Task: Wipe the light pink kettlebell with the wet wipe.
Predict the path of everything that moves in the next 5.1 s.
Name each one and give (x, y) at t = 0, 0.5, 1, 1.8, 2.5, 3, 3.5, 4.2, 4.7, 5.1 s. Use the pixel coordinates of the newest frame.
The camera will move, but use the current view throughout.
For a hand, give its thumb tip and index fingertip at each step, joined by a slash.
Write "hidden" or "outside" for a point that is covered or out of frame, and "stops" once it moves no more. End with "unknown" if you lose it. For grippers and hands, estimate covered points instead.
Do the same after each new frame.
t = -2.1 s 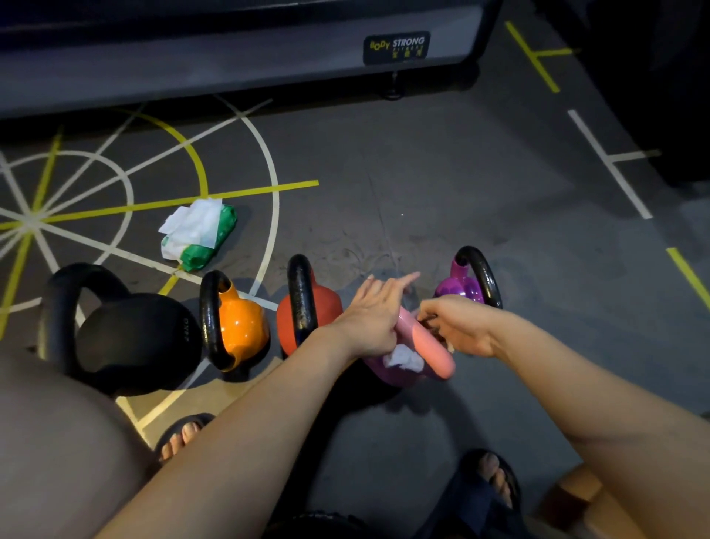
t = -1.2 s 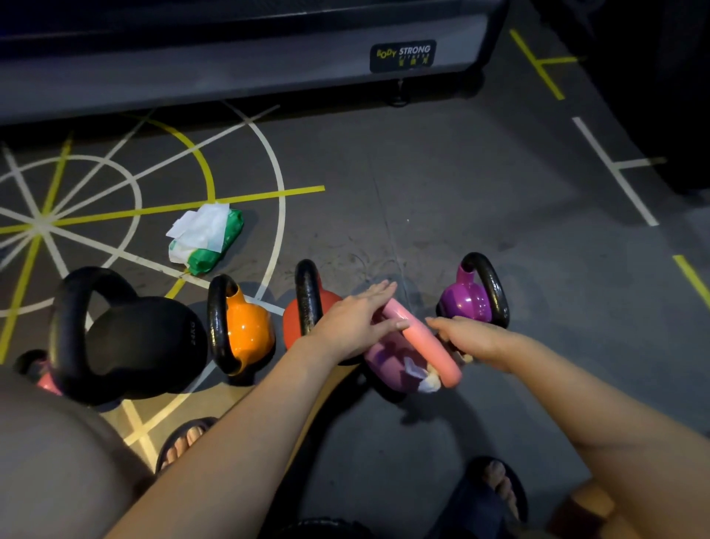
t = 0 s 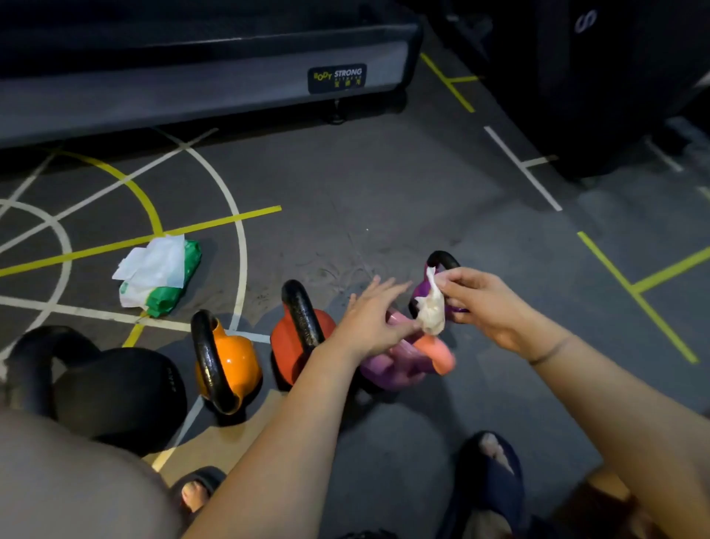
light pink kettlebell: (402, 356) (395, 372) (406, 366) (409, 357) (409, 356) (407, 356) (403, 360) (396, 359) stops
white wet wipe: (430, 306) (448, 316) (518, 333) (442, 363) (428, 371) (422, 369) (411, 353) (402, 343) (397, 333) (402, 341)
left hand: (418, 326)/(411, 285) (439, 332)/(423, 329) (413, 320)/(409, 301) (402, 343)/(417, 312) (400, 345)/(419, 314) (400, 345)/(420, 313) (415, 346)/(416, 300) (414, 319)/(421, 293) (391, 324)/(393, 296) (382, 338)/(393, 296)
right hand: (437, 284)/(433, 285) (458, 315)/(445, 314) (516, 338)/(507, 336) (436, 384)/(449, 354) (417, 360)/(429, 358) (419, 366)/(430, 357) (416, 346)/(412, 318) (408, 337)/(417, 316) (395, 347)/(401, 311) (415, 344)/(414, 336)

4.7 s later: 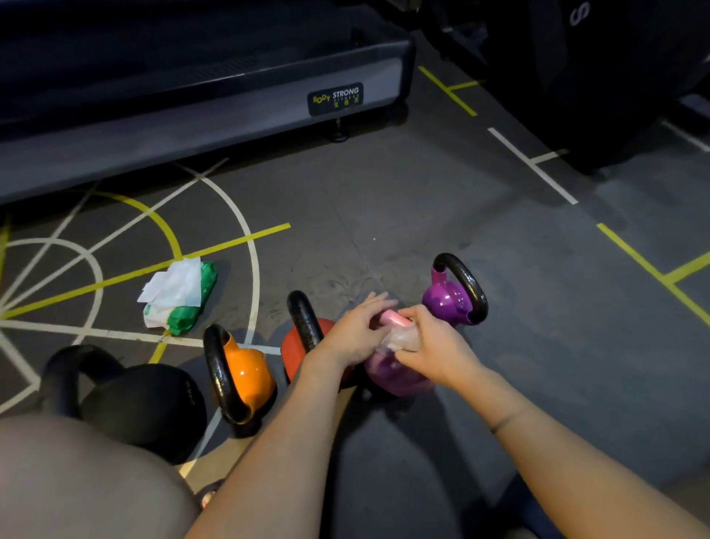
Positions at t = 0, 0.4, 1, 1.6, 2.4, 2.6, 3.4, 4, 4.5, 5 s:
light pink kettlebell: (397, 363) (396, 366) (398, 361) (395, 360) (392, 361) (390, 362) (400, 362) (420, 360) (422, 359) (444, 375)
white wet wipe: (399, 338) (405, 345) (413, 338) (390, 330) (361, 321) (363, 325) (380, 331) (402, 344) (405, 340) (413, 406)
left hand: (393, 329)/(394, 302) (386, 344)/(395, 302) (359, 335)/(392, 304) (370, 324)/(372, 290) (341, 312)/(361, 291) (350, 319)/(352, 322) (347, 318)/(350, 322) (427, 358)/(414, 325) (398, 308)/(399, 311) (464, 386)/(447, 355)
right hand: (398, 352)/(402, 316) (418, 348)/(418, 340) (420, 353)/(432, 347) (398, 325)/(400, 317) (374, 321)/(374, 317) (382, 327)/(379, 314) (382, 358)/(387, 284) (430, 368)/(440, 347) (451, 360)/(447, 347) (467, 350)/(459, 343)

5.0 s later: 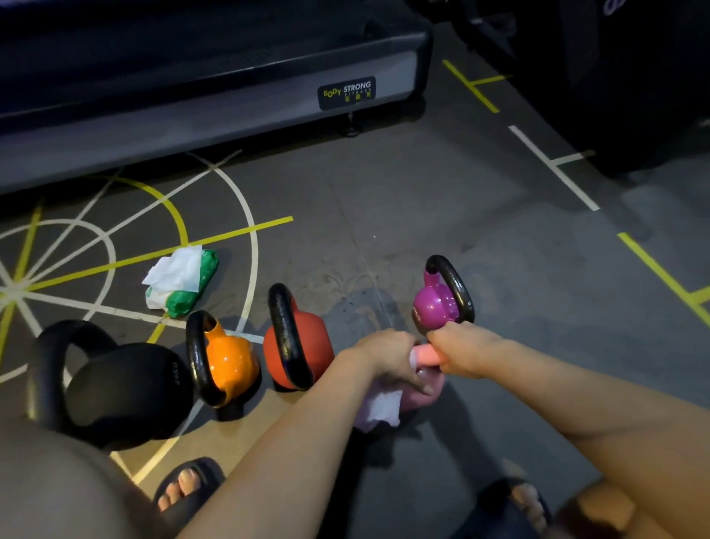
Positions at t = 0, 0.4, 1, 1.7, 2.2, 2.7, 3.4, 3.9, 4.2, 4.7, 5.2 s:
light pink kettlebell: (416, 379) (408, 378) (411, 381) (394, 381) (395, 381) (398, 376) (412, 382) (404, 387) (387, 392) (403, 384) (393, 354)
white wet wipe: (380, 407) (388, 387) (392, 407) (395, 389) (389, 389) (404, 386) (398, 406) (410, 358) (365, 367) (418, 359) (408, 367)
left hand: (433, 392)/(422, 358) (405, 366)/(388, 359) (432, 368)/(418, 337) (389, 370)/(372, 372) (383, 375)/(382, 362) (389, 371)/(374, 353) (416, 378)/(413, 315) (421, 357)/(397, 277) (334, 332)/(340, 293) (308, 294)/(306, 279) (293, 296)/(290, 267)
right hand: (442, 356)/(437, 347) (438, 359)/(436, 347) (444, 356)/(439, 350) (443, 367)/(440, 357) (447, 367)/(440, 358) (441, 368)/(437, 356) (436, 376)/(435, 356) (436, 407)/(437, 318) (383, 396)/(373, 338) (417, 384)/(433, 362) (392, 341)/(397, 331)

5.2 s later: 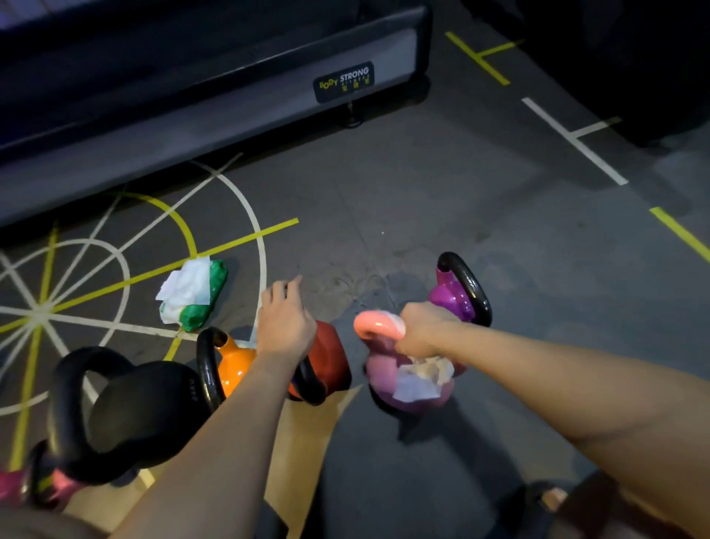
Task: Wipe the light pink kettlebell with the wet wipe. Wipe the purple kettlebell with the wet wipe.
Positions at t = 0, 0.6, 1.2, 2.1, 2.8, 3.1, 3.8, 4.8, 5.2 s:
light pink kettlebell: (404, 369) (382, 300) (380, 320) (380, 320) (380, 320) (380, 320) (409, 308) (393, 309) (393, 309)
white wet wipe: (422, 377) (389, 305) (444, 279) (326, 297) (354, 269) (399, 254) (489, 256) (463, 257) (505, 264)
left hand: (299, 307)/(295, 277) (302, 306)/(293, 270) (301, 303)/(291, 269) (297, 281)/(323, 271) (333, 231)/(330, 240) (354, 232)/(349, 247) (415, 277)/(413, 263) (442, 258)/(459, 264) (491, 277)/(481, 288)
right hand: (404, 350)/(409, 338) (376, 288)/(388, 295) (439, 261)/(432, 258) (356, 311)/(319, 291) (368, 261)/(380, 271) (419, 243)/(411, 240) (490, 247)/(491, 264) (468, 274)/(463, 266) (499, 259)/(503, 269)

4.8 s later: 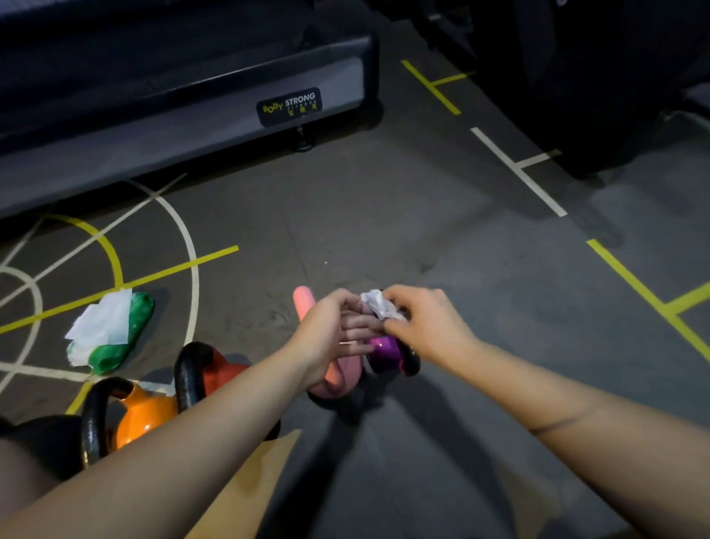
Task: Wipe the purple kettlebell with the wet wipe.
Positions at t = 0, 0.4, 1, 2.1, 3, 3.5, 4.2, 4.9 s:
purple kettlebell with black handle: (388, 351) (385, 325) (356, 474) (314, 489) (316, 489) (319, 484) (341, 477) (332, 485)
white wet wipe: (380, 304) (432, 307) (401, 383) (335, 468) (314, 455) (330, 459) (333, 455) (357, 447)
left hand: (357, 306)/(375, 313) (422, 318)/(413, 330) (340, 477)/(340, 469) (286, 531)/(293, 523) (286, 530)/(285, 528) (290, 520)/(298, 501) (330, 491)/(327, 471) (326, 519)/(327, 489)
right hand: (386, 322)/(381, 314) (425, 302)/(430, 313) (398, 379)/(410, 385) (334, 469)/(324, 453) (342, 488)/(315, 461) (338, 478)/(326, 450) (360, 485)/(327, 455) (382, 474)/(363, 443)

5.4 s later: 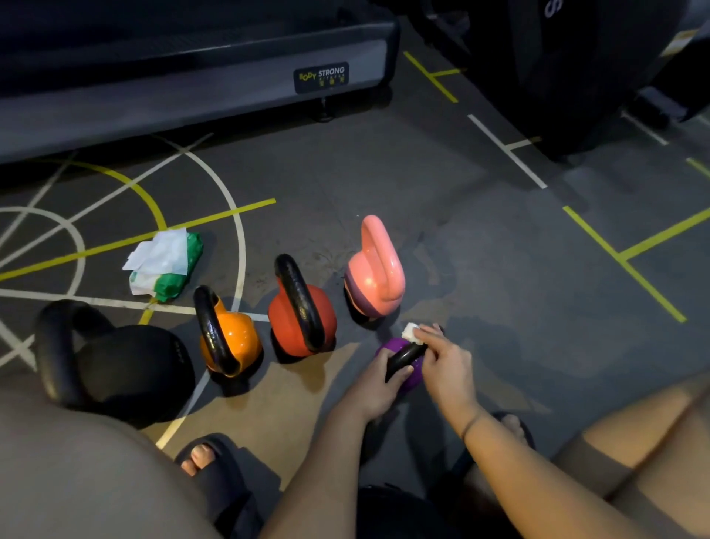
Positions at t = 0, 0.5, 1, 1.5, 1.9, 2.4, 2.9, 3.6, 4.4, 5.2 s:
purple kettlebell with black handle: (403, 361) (400, 365) (400, 367) (392, 367) (394, 362) (399, 367) (403, 351) (413, 372) (423, 363) (411, 366)
white wet wipe: (412, 332) (418, 332) (423, 330) (395, 351) (387, 356) (428, 328) (377, 354) (402, 349) (405, 334) (383, 343)
left hand: (412, 368)/(405, 361) (415, 376)/(405, 369) (401, 387)/(393, 365) (394, 393)/(394, 374) (383, 394)/(381, 353) (377, 391)/(376, 341) (379, 373)/(379, 346) (396, 353)/(404, 335) (404, 342)/(404, 334) (382, 347)/(388, 346)
right hand: (437, 356)/(415, 335) (442, 364)/(420, 332) (424, 342)/(425, 336) (402, 365)/(396, 371) (395, 372)/(388, 373) (433, 341)/(431, 338) (389, 360)/(380, 357) (413, 372)/(421, 364) (414, 357)/(425, 352) (415, 359)/(420, 349)

